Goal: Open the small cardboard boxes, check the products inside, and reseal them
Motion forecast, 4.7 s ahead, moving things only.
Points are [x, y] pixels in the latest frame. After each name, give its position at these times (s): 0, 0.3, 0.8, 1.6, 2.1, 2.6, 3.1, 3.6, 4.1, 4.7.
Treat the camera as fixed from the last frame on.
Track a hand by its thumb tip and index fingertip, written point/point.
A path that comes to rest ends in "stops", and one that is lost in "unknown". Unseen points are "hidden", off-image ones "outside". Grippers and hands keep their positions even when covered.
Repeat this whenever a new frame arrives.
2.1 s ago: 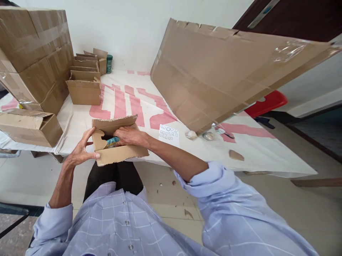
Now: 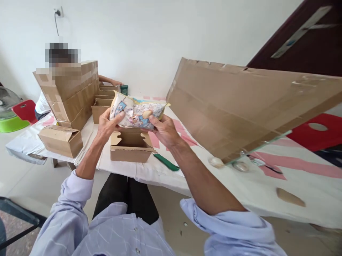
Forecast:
colorful snack packet: [138, 112] [130, 115] [128, 119] [130, 100] [133, 100] [132, 100] [126, 122] [109, 97] [107, 124] [111, 120]
left hand: [125, 113]/[121, 113] [121, 115]/[116, 118] [121, 117]/[116, 122] [118, 103]/[114, 105] [114, 100]/[114, 102] [112, 100]/[113, 102] [113, 117]/[108, 124] [103, 101]/[101, 100] [103, 126]/[104, 123] [111, 128]/[109, 125]
right hand: [147, 116]/[143, 115] [139, 112]/[139, 115] [134, 115]/[137, 120] [147, 95]/[147, 103] [156, 94]/[148, 103] [155, 95]/[145, 100] [137, 117]/[141, 125] [143, 110]/[140, 115] [149, 133]/[148, 132] [146, 136]/[145, 134]

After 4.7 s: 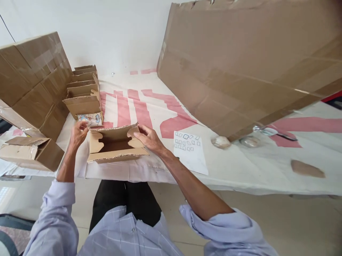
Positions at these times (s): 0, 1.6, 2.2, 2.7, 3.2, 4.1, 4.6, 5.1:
small open cardboard box: [116, 144] [95, 145] [87, 143] [87, 137] [83, 128] [85, 118] [87, 108] [88, 112]
left hand: [90, 128]/[88, 126] [83, 154]/[77, 144] [83, 159]/[79, 164] [95, 146]/[94, 150] [93, 136]/[91, 142] [95, 127]/[94, 134] [96, 115]/[95, 120] unknown
right hand: [132, 133]/[131, 128] [112, 159]/[115, 129] [108, 156]/[108, 139] [111, 157]/[110, 142] [120, 158]/[116, 149] [128, 163]/[123, 159] [128, 163]/[123, 160] [130, 159]/[125, 156]

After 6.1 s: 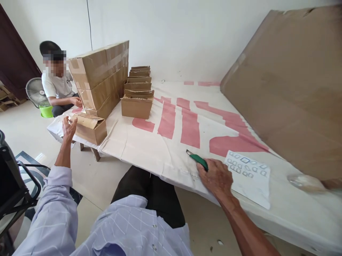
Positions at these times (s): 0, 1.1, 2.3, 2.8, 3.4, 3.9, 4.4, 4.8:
small taped cardboard box: [90, 128] [142, 145] [151, 146] [164, 145] [173, 146] [180, 146] [184, 148] [183, 146]
small white sticker: hidden hidden hidden [147, 140] [147, 140] [147, 140] [188, 145] [188, 143]
left hand: [76, 119]/[70, 117] [125, 138]/[121, 134] [135, 151]/[136, 133] [150, 163]/[146, 125] [155, 162]/[155, 132] [167, 166]/[169, 135] [169, 167]/[173, 137] [170, 166]/[173, 137]
right hand: [199, 163]/[200, 161] [199, 163]/[199, 161] [201, 154]/[206, 146] [169, 160]/[173, 130] [184, 158]/[192, 128] [185, 147]/[183, 146] [189, 145]/[190, 152] [187, 142]/[190, 151]

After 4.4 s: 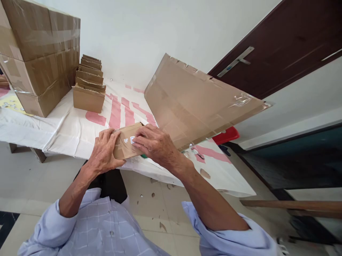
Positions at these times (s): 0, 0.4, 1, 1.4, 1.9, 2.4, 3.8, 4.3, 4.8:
small taped cardboard box: [128, 142] [127, 140] [123, 138] [111, 136] [96, 135] [92, 137] stops
small white sticker: [133, 139] [132, 138] [143, 131] [151, 135] [170, 144] [168, 152] [165, 147] [163, 146] [162, 148]
left hand: [120, 160]/[123, 133] [120, 159]/[122, 133] [116, 155]/[115, 129] [103, 148]/[96, 126] [91, 141]/[85, 125] unknown
right hand: [134, 140]/[134, 145] [133, 137]/[134, 144] [148, 130]/[146, 136] [158, 131]/[152, 138] [170, 142]/[169, 146] [168, 152]/[166, 154] [167, 147]/[165, 149] [165, 146]/[163, 149] [163, 147]/[160, 150]

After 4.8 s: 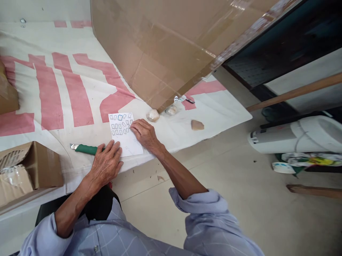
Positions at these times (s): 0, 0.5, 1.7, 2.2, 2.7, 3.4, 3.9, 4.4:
small taped cardboard box: [29, 173] [29, 173] [21, 177] [55, 158] [66, 156] [59, 167] [57, 170] [54, 171]
small white sticker: outside outside outside outside outside [68, 155] stops
left hand: [118, 161]/[122, 151] [119, 160]/[122, 151] [31, 234]/[33, 232] [3, 235]/outside [36, 225]/outside [45, 224]/outside [47, 222]/outside [49, 218]/outside
right hand: [131, 127]/[129, 131] [131, 128]/[128, 132] [23, 213]/outside [71, 186]/[61, 148] [42, 201]/[34, 159] [15, 201]/[31, 201] [18, 203]/[31, 202] [23, 193]/[42, 200]

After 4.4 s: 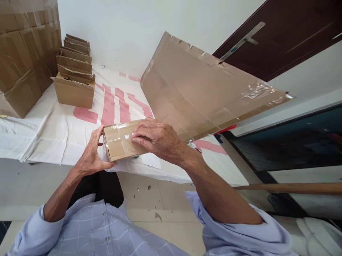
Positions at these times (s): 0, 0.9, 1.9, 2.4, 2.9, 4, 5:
small taped cardboard box: [126, 140] [126, 139] [120, 136] [99, 134] [79, 132] stops
small white sticker: [134, 136] [134, 136] [167, 125] [164, 147] [136, 161] [122, 175] [124, 174]
right hand: [134, 135]/[135, 143] [134, 136]/[134, 143] [169, 123]/[169, 128] [180, 145]/[171, 148] [154, 161]/[153, 168] [137, 179]/[131, 186] [135, 180]/[134, 186]

